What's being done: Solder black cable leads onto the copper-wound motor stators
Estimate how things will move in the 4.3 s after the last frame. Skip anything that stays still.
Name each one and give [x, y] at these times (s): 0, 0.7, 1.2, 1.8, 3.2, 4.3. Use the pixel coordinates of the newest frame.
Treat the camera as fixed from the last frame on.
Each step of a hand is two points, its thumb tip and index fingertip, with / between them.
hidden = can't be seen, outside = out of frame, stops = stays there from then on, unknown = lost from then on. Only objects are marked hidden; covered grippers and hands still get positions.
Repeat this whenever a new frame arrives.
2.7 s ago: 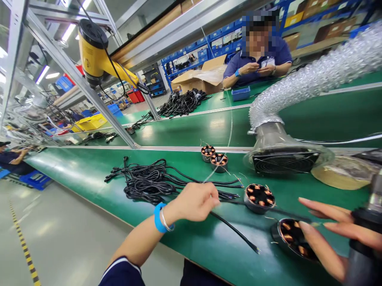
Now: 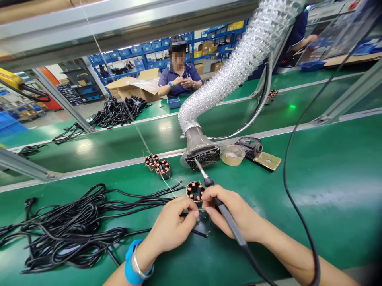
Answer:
soldering iron: [223, 211] [228, 215] [242, 212] [230, 212] [250, 216] [251, 222]
thin silver solder wire: [162, 176] [168, 173] [168, 163] [165, 167] [167, 168] [167, 169]
left hand: [196, 213]/[197, 218] [203, 209]/[196, 216] [197, 198]/[196, 204] [191, 205]/[191, 210] [193, 201]/[194, 207] [193, 202]/[194, 207]
right hand: [212, 206]/[207, 205] [211, 207]/[206, 207] [223, 198]/[220, 192] [217, 202]/[208, 196] [230, 212]/[222, 205] [235, 216]/[224, 205]

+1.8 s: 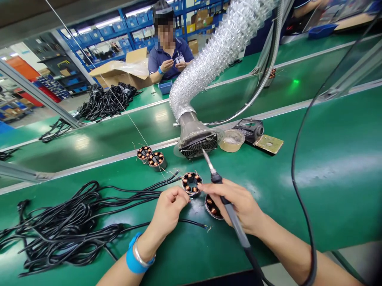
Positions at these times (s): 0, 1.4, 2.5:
soldering iron: [228, 207] [251, 212] [252, 222]
right hand: [213, 195]/[203, 190] [228, 207]/[218, 201] [233, 213]/[221, 203]

